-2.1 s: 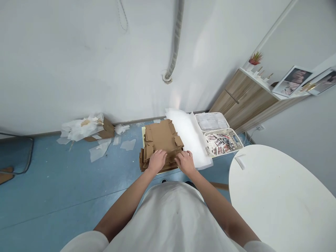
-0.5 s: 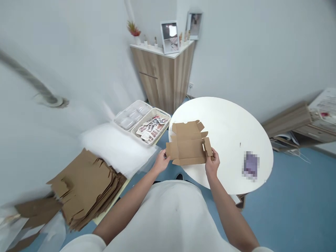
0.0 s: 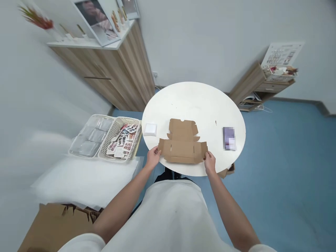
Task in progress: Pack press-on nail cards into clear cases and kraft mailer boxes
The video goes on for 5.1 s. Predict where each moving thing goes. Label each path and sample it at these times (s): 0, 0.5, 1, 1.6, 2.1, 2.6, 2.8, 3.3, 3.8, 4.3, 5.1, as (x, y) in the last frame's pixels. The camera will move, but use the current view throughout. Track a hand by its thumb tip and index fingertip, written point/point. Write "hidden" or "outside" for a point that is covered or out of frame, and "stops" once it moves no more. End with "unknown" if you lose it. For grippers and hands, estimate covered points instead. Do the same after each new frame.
kraft mailer box: (183, 142) (185, 138) (185, 136) (184, 137) (181, 142) (178, 145) stops
left hand: (161, 152)/(161, 147) (164, 146)/(164, 137) (175, 160)/(180, 150) (175, 155)/(179, 137) (172, 160)/(175, 141) (162, 152)/(160, 144) (162, 159)/(161, 143) (161, 151)/(160, 144) (156, 154)/(161, 147) (161, 152)/(165, 145) (164, 149)/(164, 148)
right hand: (206, 154)/(203, 155) (205, 155)/(210, 150) (201, 134)/(204, 133) (197, 136)/(197, 140) (183, 164)/(186, 144) (181, 166)/(184, 146) (181, 167)/(184, 146) (182, 167)/(185, 146) (183, 166)/(184, 146) (182, 167)/(184, 147) (179, 171)/(180, 148)

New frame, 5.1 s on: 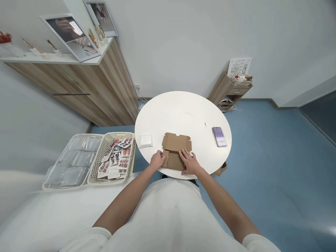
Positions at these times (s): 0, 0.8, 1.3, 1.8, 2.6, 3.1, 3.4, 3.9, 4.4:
kraft mailer box: (176, 151) (176, 151) (181, 148) (187, 145) (190, 137) stops
white foam-wrapped case: (146, 141) (146, 141) (146, 141) (146, 141) (146, 141) (146, 141) (146, 140) (160, 144) (190, 143)
left hand: (163, 157)/(163, 156) (170, 171)/(167, 151) (176, 169)/(172, 148) (186, 164)/(177, 145) (184, 157)/(177, 149) (145, 148)/(139, 143) (144, 146)/(142, 143) (155, 149)/(155, 147) (188, 150)/(188, 144)
right hand: (182, 175)/(179, 153) (182, 175)/(179, 152) (196, 157)/(195, 153) (198, 156)/(198, 151) (197, 159)/(202, 149) (161, 154)/(161, 147) (149, 146)/(152, 141) (165, 150)/(164, 148) (194, 152)/(192, 147)

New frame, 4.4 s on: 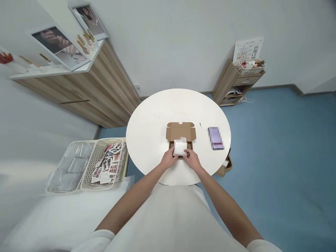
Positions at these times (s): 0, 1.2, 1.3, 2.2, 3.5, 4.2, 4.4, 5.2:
kraft mailer box: (181, 138) (179, 142) (179, 142) (179, 157) (178, 153) (177, 155) (175, 159) (177, 165)
left hand: (177, 155)/(178, 148) (159, 136)/(163, 138) (159, 136)/(165, 138) (174, 161)/(173, 157) (168, 156)/(166, 149) (165, 161)/(164, 154) (166, 168)/(164, 162) (170, 169)/(166, 160)
right hand: (184, 156)/(183, 151) (198, 131)/(191, 134) (197, 131)/(188, 135) (187, 158)/(186, 156) (190, 152)/(188, 147) (189, 157)/(188, 151) (187, 168)/(188, 160) (184, 174)/(188, 164)

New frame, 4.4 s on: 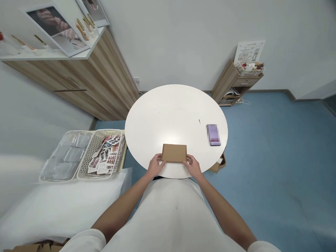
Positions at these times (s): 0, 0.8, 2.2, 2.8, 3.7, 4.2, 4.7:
kraft mailer box: (174, 153) (176, 159) (239, 154) hidden hidden hidden hidden
left hand: (166, 161)/(164, 155) (169, 162)/(166, 154) (229, 170)/(221, 160) (181, 166)/(179, 162) (116, 179)/(113, 175) (107, 168)/(108, 166) (112, 166)/(113, 162)
right hand: (186, 162)/(186, 155) (182, 168)/(186, 159) (233, 170)/(235, 163) (209, 140)/(213, 136) (126, 167)/(123, 164) (117, 160)/(114, 158) (116, 159)/(113, 156)

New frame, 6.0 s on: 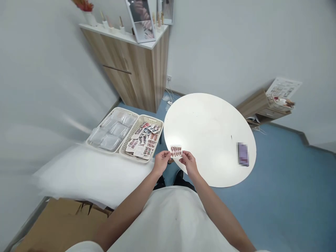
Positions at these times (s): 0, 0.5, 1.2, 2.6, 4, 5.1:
press-on nail card: (176, 151) (203, 156) (191, 153) (176, 140) (173, 135) (173, 135)
left hand: (172, 154)/(172, 154) (199, 152)/(197, 151) (188, 153)/(186, 150) (169, 151)/(173, 145) (170, 153)/(171, 145) (137, 187)/(135, 172)
right hand: (183, 154)/(182, 154) (210, 153)/(207, 151) (196, 154)/(195, 151) (175, 152)/(175, 147) (178, 153)/(178, 146) (161, 170)/(152, 165)

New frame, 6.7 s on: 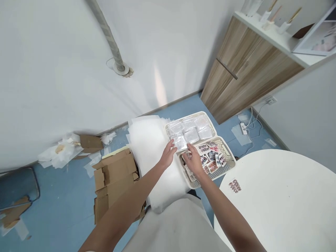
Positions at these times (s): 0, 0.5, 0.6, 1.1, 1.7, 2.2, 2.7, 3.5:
clear plastic case: (180, 143) (189, 178) (193, 189) outside outside outside outside outside
left hand: (175, 148)/(174, 140) (180, 180)/(179, 166) (184, 189)/(185, 177) outside/(224, 240) outside outside outside outside
right hand: (185, 154)/(187, 143) (193, 191)/(199, 177) (199, 204)/(204, 190) outside outside outside outside outside

